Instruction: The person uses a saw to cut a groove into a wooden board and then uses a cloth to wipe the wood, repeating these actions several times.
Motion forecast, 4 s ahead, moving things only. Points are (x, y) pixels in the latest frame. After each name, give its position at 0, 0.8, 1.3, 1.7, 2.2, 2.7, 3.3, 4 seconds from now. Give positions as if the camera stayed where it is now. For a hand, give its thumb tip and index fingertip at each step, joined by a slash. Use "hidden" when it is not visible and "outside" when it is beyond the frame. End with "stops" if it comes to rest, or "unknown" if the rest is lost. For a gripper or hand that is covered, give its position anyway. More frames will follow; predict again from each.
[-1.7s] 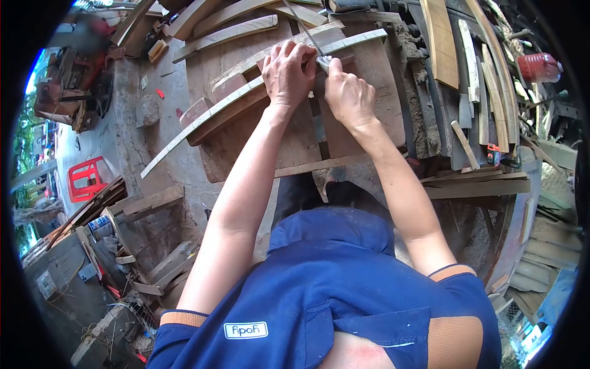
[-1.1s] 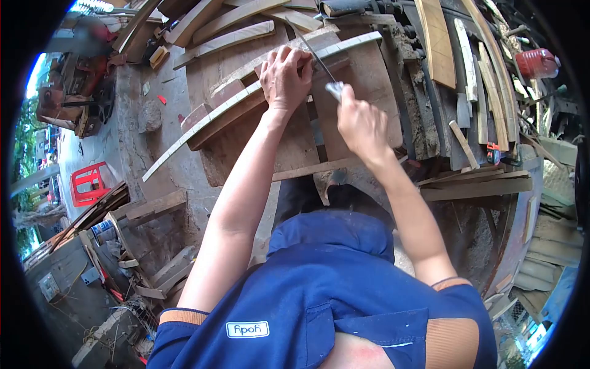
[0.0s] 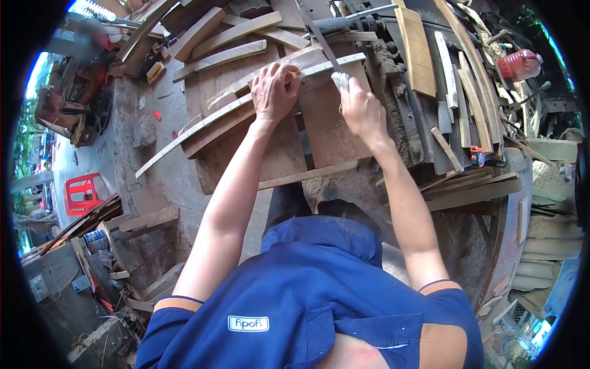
hand saw with cloth-wrapped handle: (334, 63) (326, 85) (317, 73) (315, 69) (322, 80) (315, 71) (313, 67) (318, 73)
left hand: (298, 77)/(295, 69) (310, 73)/(308, 67) stops
right hand: (342, 86)/(349, 85) (338, 108)/(342, 107) (331, 96)/(332, 94) (330, 92)/(332, 91) (337, 102)/(339, 99) (329, 94)/(331, 90) stops

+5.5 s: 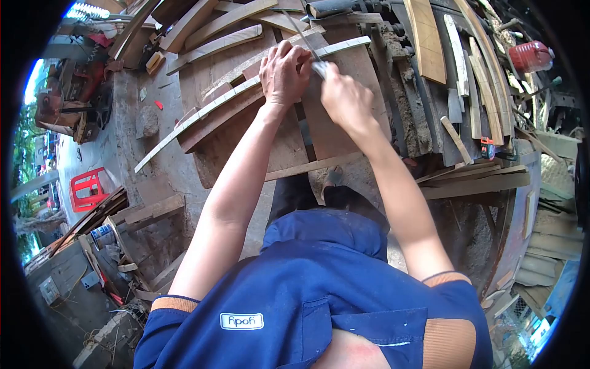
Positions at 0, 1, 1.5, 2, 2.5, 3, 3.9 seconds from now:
hand saw with cloth-wrapped handle: (314, 55) (324, 70) (313, 55) (311, 52) (323, 68) (310, 48) (335, 49)
long pale wooden strip with marks: (245, 86) (240, 88) (238, 90) (239, 89) (239, 89) (240, 89) (233, 92)
right hand: (331, 80)/(333, 76) (337, 93)/(340, 90) (329, 79)/(334, 76) (331, 81)/(334, 79) (335, 89)/(339, 87) (326, 74)/(330, 71) (346, 77)/(353, 79)

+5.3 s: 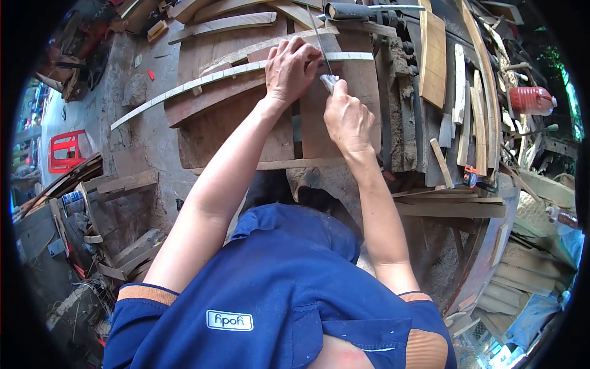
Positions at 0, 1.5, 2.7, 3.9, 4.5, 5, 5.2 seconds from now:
hand saw with cloth-wrapped handle: (328, 67) (344, 71) (341, 65) (349, 58) (344, 63) (335, 67) (334, 67)
long pale wooden strip with marks: (239, 69) (233, 76) (234, 76) (224, 79) (230, 77) stops
left hand: (319, 61)/(316, 55) (329, 60)/(329, 56) (329, 62)/(327, 56) (331, 57)/(330, 52) (322, 61)/(318, 47) (322, 58)/(321, 51) (318, 60)/(318, 53)
right hand: (333, 95)/(340, 95) (352, 97)/(356, 96) (350, 89)/(354, 89) (361, 87)/(369, 88) (349, 92)/(355, 94) (340, 96)/(348, 95) (341, 96)/(348, 95)

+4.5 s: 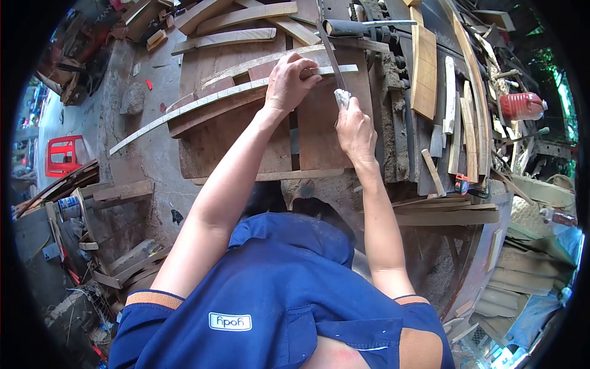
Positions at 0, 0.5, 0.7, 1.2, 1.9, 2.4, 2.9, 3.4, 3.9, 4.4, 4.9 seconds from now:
hand saw with cloth-wrapped handle: (339, 79) (331, 83) (330, 83) (325, 74) (322, 68) (331, 85) (322, 67) (322, 68) (331, 88) (321, 65) (322, 69)
right hand: (344, 106)/(350, 109) (335, 110)/(343, 110) (336, 110)/(343, 110) (336, 102)/(338, 101) (334, 96)/(336, 97) (337, 108)/(340, 106) (333, 97)/(336, 93) (334, 98)/(337, 97) (337, 112)/(341, 111) (332, 93)/(336, 90) (334, 100)/(337, 97)

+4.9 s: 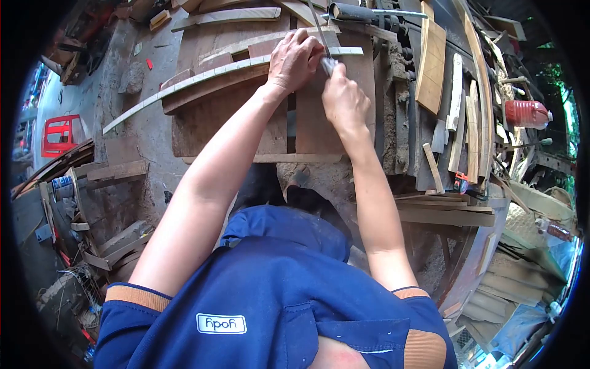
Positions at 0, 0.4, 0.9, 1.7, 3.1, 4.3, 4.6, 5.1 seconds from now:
hand saw with cloth-wrapped handle: (326, 50) (329, 55) (328, 55) (327, 51) (333, 65) (333, 57) (326, 45) (335, 63)

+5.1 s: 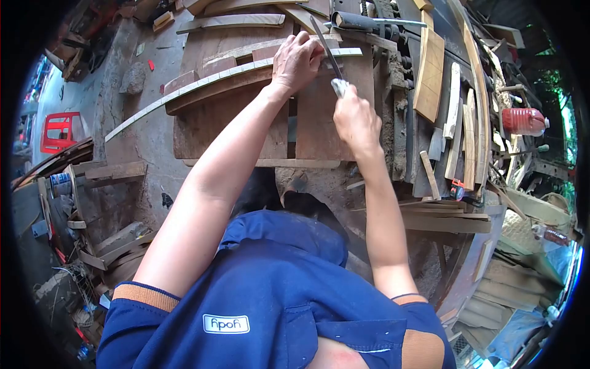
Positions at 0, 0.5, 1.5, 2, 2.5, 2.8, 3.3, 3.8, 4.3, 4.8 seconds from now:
hand saw with cloth-wrapped handle: (336, 71) (322, 51) (340, 64) (333, 70) (333, 74) (329, 63) (331, 64) (328, 53) (334, 71) (330, 61)
long pale wooden strip with marks: (230, 72) (223, 72) (218, 77) stops
right hand: (343, 95)/(347, 95) (333, 69)/(337, 72) (341, 92)/(347, 96) (339, 98)/(345, 100) (338, 97)/(342, 97) (338, 90)/(341, 90) (337, 89)/(341, 90) (336, 80)/(339, 82) (339, 97)/(343, 97) (338, 88)/(341, 88)

